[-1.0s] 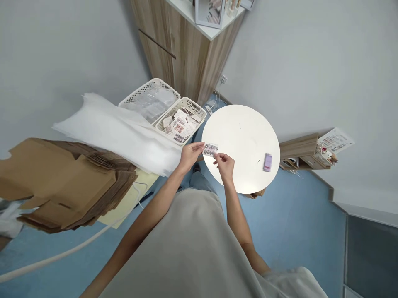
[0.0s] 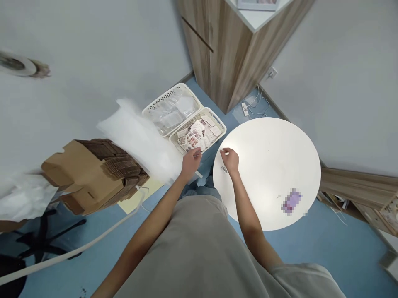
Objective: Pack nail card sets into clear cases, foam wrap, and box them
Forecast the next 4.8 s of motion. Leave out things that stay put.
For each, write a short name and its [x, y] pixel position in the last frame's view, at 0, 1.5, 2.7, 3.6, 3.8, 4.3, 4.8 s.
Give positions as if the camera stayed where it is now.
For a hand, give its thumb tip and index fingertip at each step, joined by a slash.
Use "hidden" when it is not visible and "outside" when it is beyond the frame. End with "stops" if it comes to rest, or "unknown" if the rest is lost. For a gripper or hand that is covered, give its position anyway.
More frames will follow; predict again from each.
press-on nail card: [224, 169] [224, 169] [224, 169] [224, 169] [227, 167] [228, 172] [280, 207]
clear plastic case: hidden [197, 169] [256, 226] [223, 191] [214, 189] [217, 191] [249, 204]
left hand: [203, 154]/[203, 149] [194, 172]/[207, 160] [250, 234]/[258, 216] [218, 197]/[222, 179] [211, 195]/[213, 178] [215, 196]/[216, 180] [248, 201]/[251, 196]
right hand: [221, 150]/[221, 150] [187, 176]/[201, 174] [275, 223]/[271, 215] [235, 171]/[238, 167] [226, 170]/[232, 166] [231, 175]/[233, 171] [281, 211]/[282, 207]

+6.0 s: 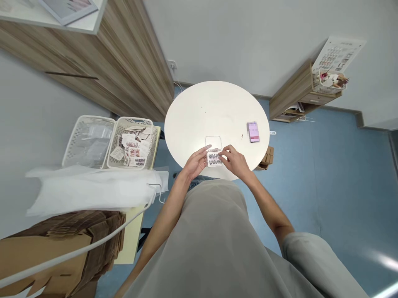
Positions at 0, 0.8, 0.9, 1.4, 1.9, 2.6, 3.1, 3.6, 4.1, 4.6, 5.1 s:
press-on nail card: [215, 159] [217, 164] [216, 164] [217, 159] [217, 156] [197, 157] [189, 157] stops
clear plastic case: [214, 152] [217, 156] [217, 157] [217, 158] [217, 156] [197, 157] [189, 157] stops
white foam wrap sheet: hidden hidden hidden hidden hidden hidden hidden hidden [128, 182] [121, 186] [120, 188]
left hand: [208, 151]/[211, 146] [212, 155]/[215, 147] [211, 153]/[215, 147] [211, 152]/[213, 143] [210, 152]/[211, 148] [194, 160]/[191, 158] [186, 162]/[184, 159] [169, 183]/[167, 180] [136, 194]/[131, 190] [132, 192]/[132, 185] [130, 193]/[136, 187]
right hand: [219, 156]/[217, 156] [225, 138]/[224, 141] [226, 144]/[224, 145] [221, 168]/[228, 162] [222, 160]/[223, 166] [199, 160]/[203, 165] [194, 160]/[195, 165] [171, 175]/[174, 177] [156, 183]/[159, 185] [142, 183]/[145, 184] [136, 189]/[139, 191]

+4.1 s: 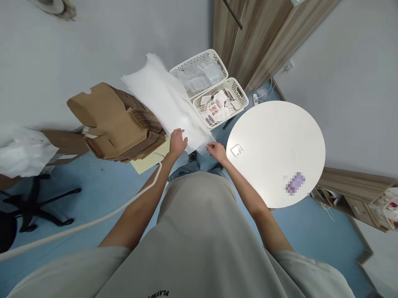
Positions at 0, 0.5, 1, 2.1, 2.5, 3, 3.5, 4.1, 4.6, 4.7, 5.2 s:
press-on nail card: [237, 151] [237, 151] [237, 151] [237, 151] [237, 151] [237, 151] [237, 151] [242, 149] [236, 152] [238, 155] [253, 169]
clear plastic case: [237, 151] [237, 151] [237, 151] [237, 151] [237, 151] [237, 151] [237, 151] [243, 149] [237, 153] [239, 155] [255, 170]
white foam wrap sheet: [190, 124] [184, 122] [182, 122] [193, 125] [247, 146] [270, 165] [268, 158] [266, 158] [263, 164] stops
left hand: [187, 137]/[185, 130] [183, 132]/[187, 126] [182, 131]/[186, 130] [185, 123]/[184, 123] [240, 144]/[233, 143] [261, 161]/[254, 153] [256, 159]/[251, 158] [242, 153]/[244, 147] [230, 154]/[239, 149] [232, 157]/[241, 149] [247, 169]/[258, 165]
right hand: [206, 146]/[206, 148] [200, 137]/[200, 139] [193, 136]/[193, 139] [201, 138]/[216, 132] [229, 151]/[229, 150] [279, 174]/[271, 173] [264, 172]/[262, 173] [264, 176]/[263, 181] [263, 180]/[262, 181] [261, 182]/[261, 182] [261, 185]/[259, 185]

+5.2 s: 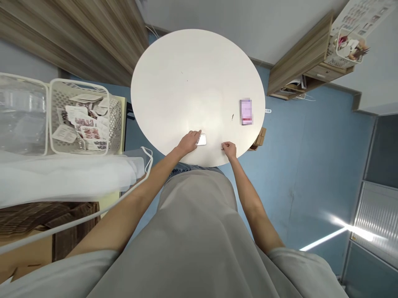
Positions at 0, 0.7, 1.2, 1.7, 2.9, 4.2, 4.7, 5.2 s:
white foam wrap sheet: [207, 128] [199, 121] [197, 118] [198, 121] [200, 127] [196, 130] [196, 131] [197, 136]
left hand: [195, 145]/[202, 131] [189, 143]/[191, 139] [194, 141]/[194, 142] [191, 140]/[192, 142] [198, 149]/[198, 137] [192, 142]/[190, 143] [193, 139]/[196, 134] [195, 155]/[197, 142]
right hand: [223, 144]/[222, 145] [198, 145]/[197, 147] [196, 147]/[195, 149] [203, 140]/[206, 141] [203, 141]/[205, 143] [202, 143]/[203, 145] [199, 141]/[195, 138] [202, 153]/[197, 143]

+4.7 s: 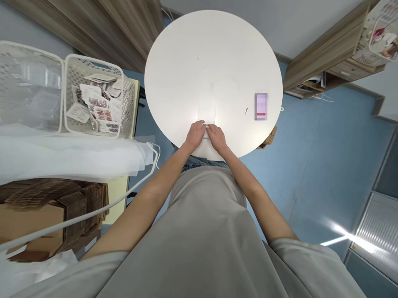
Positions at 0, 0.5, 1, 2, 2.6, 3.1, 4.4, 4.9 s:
white foam wrap sheet: [207, 123] [207, 127] [207, 123] [208, 124] [206, 124] [205, 124] [173, 121] [173, 123]
left hand: [204, 130]/[207, 126] [203, 147]/[207, 134] [203, 132]/[200, 137] [204, 143]/[209, 131] [204, 129]/[202, 132] [199, 127]/[198, 121] [166, 128]/[167, 122] [154, 148]/[154, 139]
right hand: [209, 133]/[205, 129] [211, 145]/[207, 135] [212, 132]/[212, 132] [211, 141]/[208, 132] [212, 128]/[210, 123] [212, 125]/[208, 123] [175, 127]/[177, 126] [178, 138]/[179, 136]

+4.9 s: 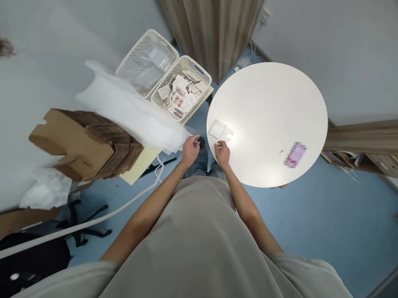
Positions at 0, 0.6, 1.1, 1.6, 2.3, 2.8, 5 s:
brown cardboard box blank: hidden [98, 153] [90, 155] [83, 156] outside [124, 136] [245, 148]
left hand: [197, 143]/[200, 136] [127, 162]/[125, 151] [106, 158]/[112, 156] [101, 158]/[112, 158] outside [136, 167]/[154, 157] unknown
right hand: [216, 144]/[217, 143] [162, 155]/[163, 150] [117, 171]/[117, 166] [120, 164]/[120, 153] [113, 165]/[113, 152] [171, 143]/[186, 144] [232, 165]/[249, 150]

